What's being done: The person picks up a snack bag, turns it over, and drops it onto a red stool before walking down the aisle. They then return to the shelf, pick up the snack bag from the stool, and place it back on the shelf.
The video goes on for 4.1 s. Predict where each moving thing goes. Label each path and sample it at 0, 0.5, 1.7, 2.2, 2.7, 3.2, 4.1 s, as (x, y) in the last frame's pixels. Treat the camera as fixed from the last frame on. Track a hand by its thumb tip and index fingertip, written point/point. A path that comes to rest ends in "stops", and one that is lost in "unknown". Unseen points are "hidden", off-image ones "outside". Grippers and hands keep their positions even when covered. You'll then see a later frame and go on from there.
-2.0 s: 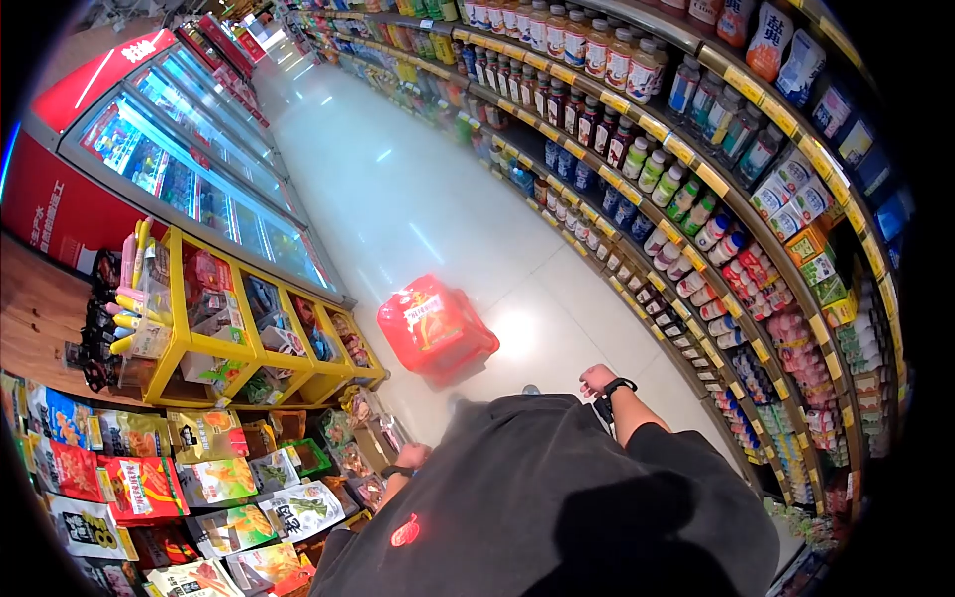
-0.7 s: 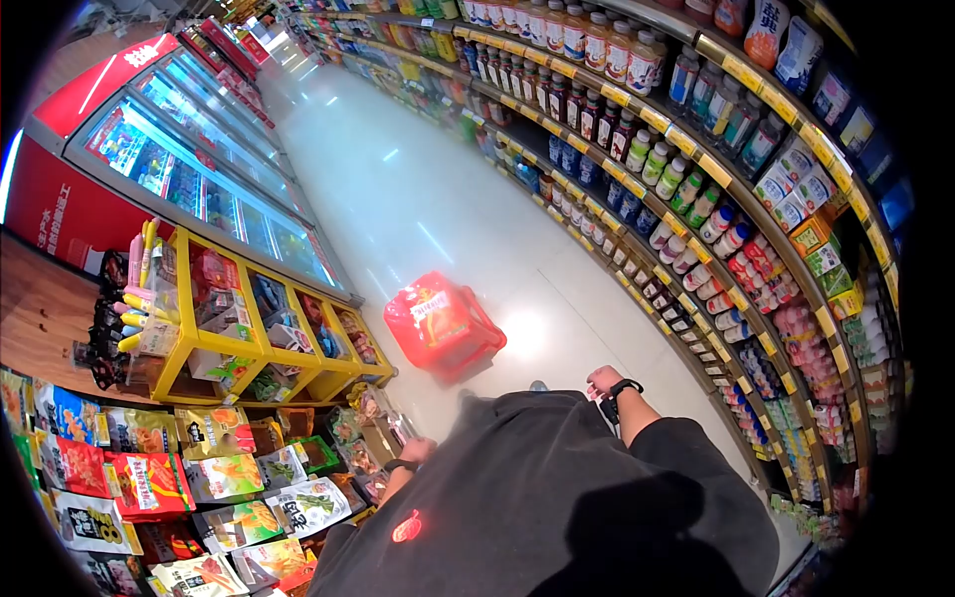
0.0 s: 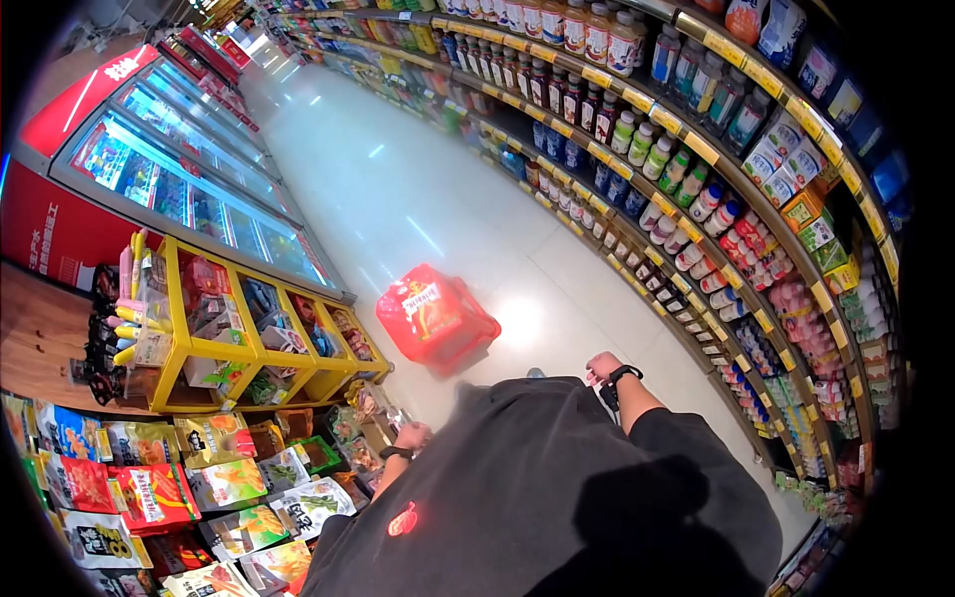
left hand: (429, 424)/(430, 428) (428, 423)/(430, 429) (424, 459)/(428, 462) (424, 453)/(428, 457) (403, 444)/(408, 446) (405, 461)/(408, 463) (407, 465)/(411, 471)
right hand: (587, 361)/(587, 367) (585, 362)/(585, 367) (557, 365)/(558, 371) (563, 369)/(564, 373) (533, 360)/(537, 364) (506, 349)/(510, 352) (491, 350)/(497, 351)

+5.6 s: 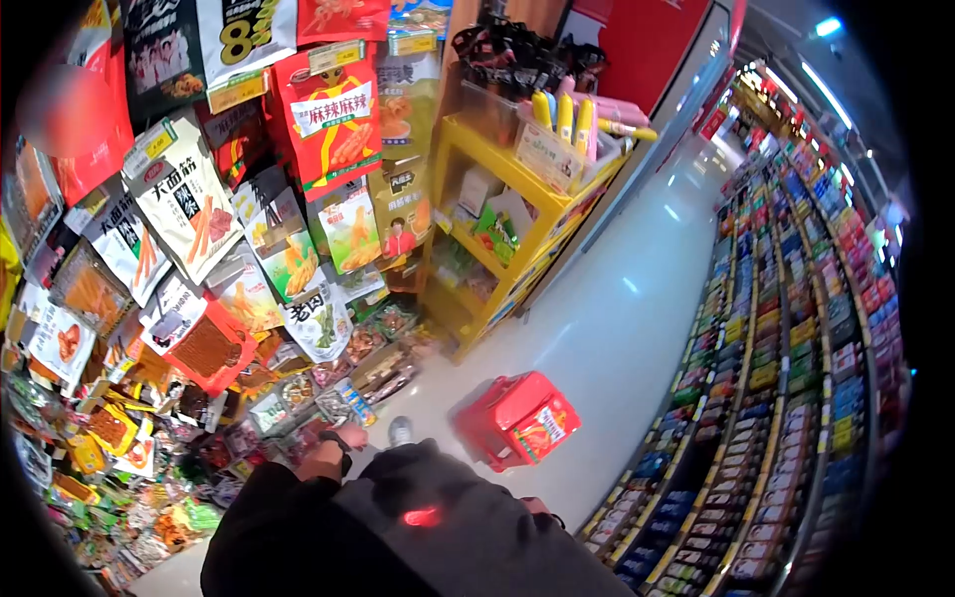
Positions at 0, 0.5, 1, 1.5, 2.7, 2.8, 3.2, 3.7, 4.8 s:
left hand: (364, 440)/(368, 439) (365, 393)/(365, 398) (348, 387)/(348, 394) (320, 289)/(317, 278) (316, 188)/(314, 175) (311, 187)/(314, 176) (305, 188)/(311, 176) (315, 202)/(320, 194) (423, 247)/(434, 238)
right hand: (518, 499)/(515, 498) (499, 421)/(497, 426) (471, 378)/(465, 381) (437, 264)/(431, 262) (379, 159)/(382, 137) (379, 157)/(378, 144) (385, 152)/(378, 147) (392, 152)/(384, 143) (546, 246)/(526, 240)

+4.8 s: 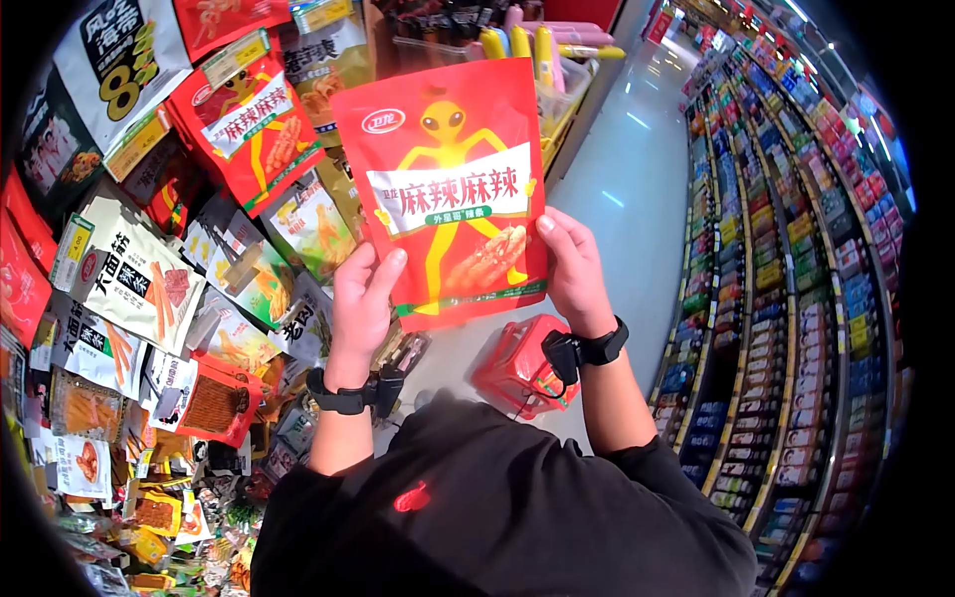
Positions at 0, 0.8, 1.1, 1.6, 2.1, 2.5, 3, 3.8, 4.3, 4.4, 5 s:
left hand: (399, 251)/(409, 234) (584, 317)/(604, 314) (640, 365)/(644, 371) (714, 421)/(715, 423) (707, 440)/(710, 438) (701, 436)/(703, 435) (675, 395)/(681, 397) (631, 365)/(629, 367) (621, 374)/(617, 378) (615, 380)/(612, 382) (597, 409)/(588, 413)
right hand: (544, 214)/(517, 210) (696, 336)/(683, 321) (717, 376)/(706, 362) (746, 457)/(741, 439) (738, 487)/(734, 472) (725, 486)/(721, 472) (716, 455)/(707, 439) (707, 382)/(693, 369) (701, 386)/(690, 378) (692, 392)/(682, 386) (642, 423)/(635, 422)

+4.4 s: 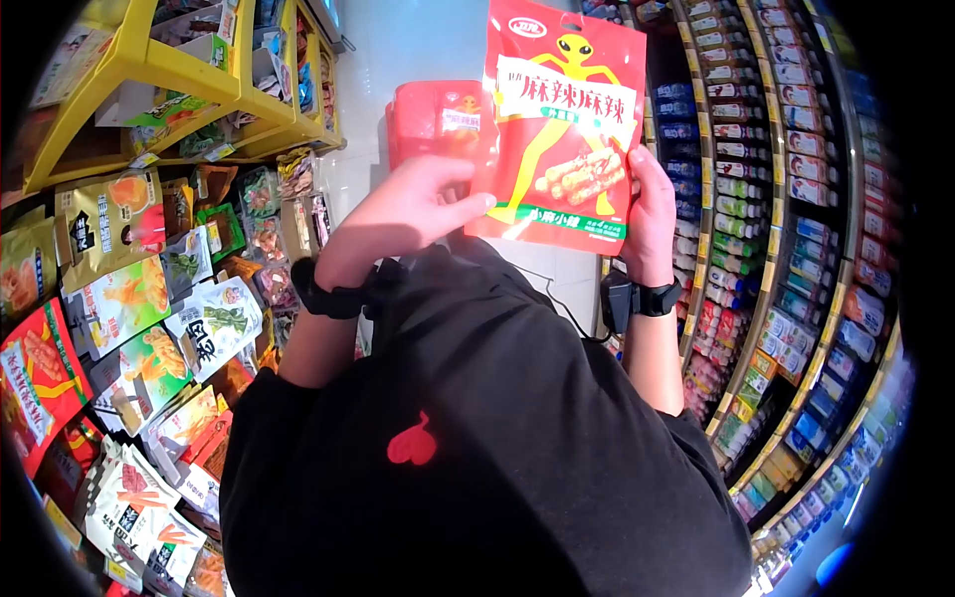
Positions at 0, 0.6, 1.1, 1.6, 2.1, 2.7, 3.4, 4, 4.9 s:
left hand: (483, 199)/(485, 194) (506, 204)/(498, 211) (477, 190)/(474, 197) (449, 198)/(448, 210) (443, 187)/(442, 193) (442, 158)/(441, 165) (443, 159)/(437, 155) (416, 183)/(413, 191) (364, 228)/(367, 233)
right hand: (640, 151)/(617, 142) (587, 177)/(577, 177) (537, 176)/(529, 178) (513, 185)/(509, 191) (508, 156)/(503, 161) (502, 146)/(496, 147) (492, 141)/(492, 139) (523, 182)/(519, 187) (524, 215)/(518, 218)

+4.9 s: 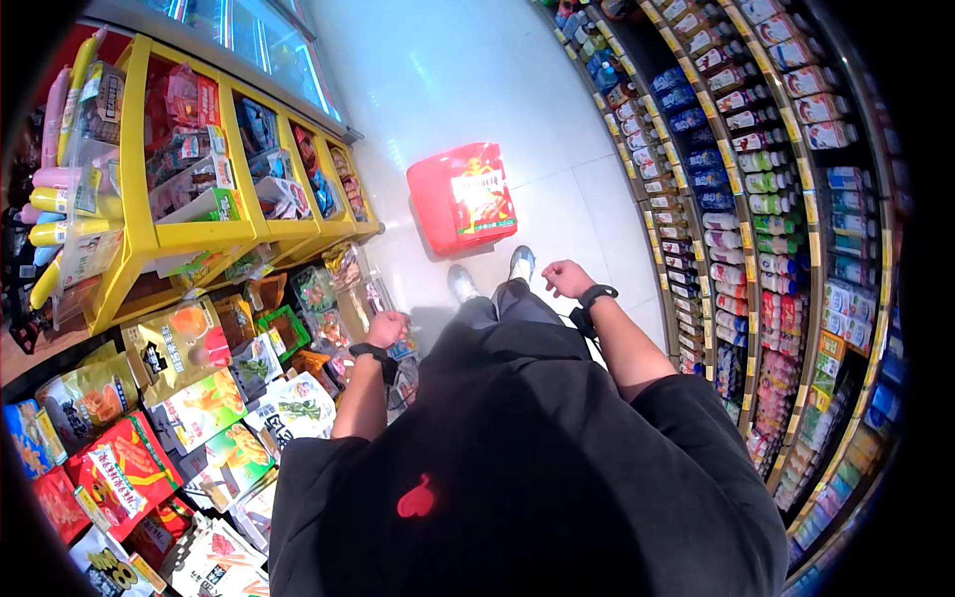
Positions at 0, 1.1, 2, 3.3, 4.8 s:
left hand: (404, 316)/(409, 319) (417, 317)/(414, 324) (467, 374)/(467, 383) (438, 378)/(438, 383) (408, 370)/(412, 375)
right hand: (547, 270)/(544, 274) (595, 302)/(590, 304) (608, 308)/(603, 310) (565, 296)/(563, 297) (483, 286)/(488, 288)

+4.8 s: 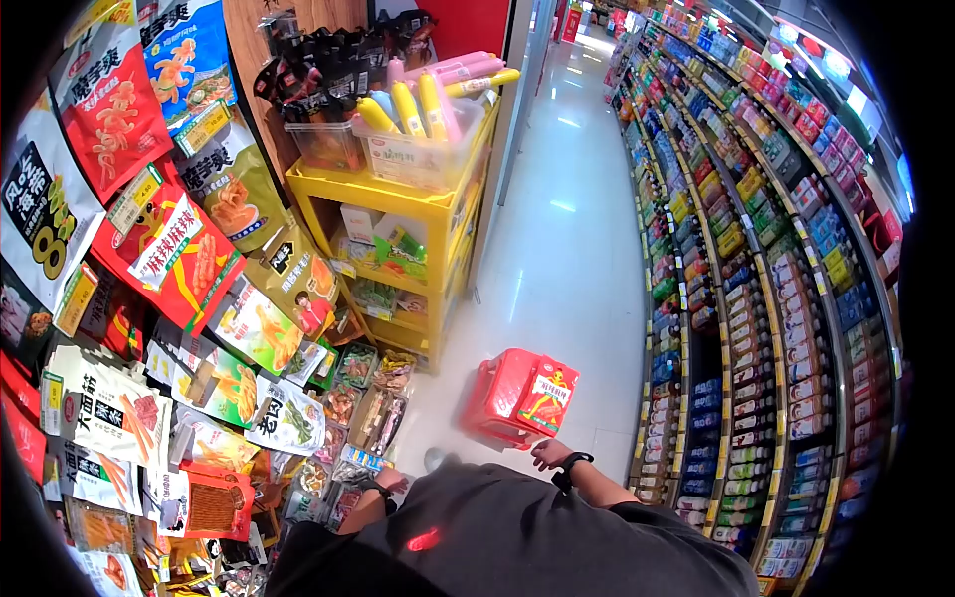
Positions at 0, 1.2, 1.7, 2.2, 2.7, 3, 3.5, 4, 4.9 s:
left hand: (407, 475)/(407, 480) (414, 491)/(411, 494) (411, 519)/(414, 523) (409, 523)/(412, 527) (386, 476)/(389, 479) (364, 446)/(365, 449) (327, 434)/(326, 427) (252, 410)/(247, 404) (193, 348)/(168, 334)
right hand: (531, 448)/(530, 453) (536, 434)/(537, 438) (537, 446)/(538, 449) (547, 450)/(543, 452) (532, 451)/(531, 453) (511, 420)/(512, 425) (448, 400)/(445, 402) (363, 345)/(359, 346) (293, 256)/(284, 248)

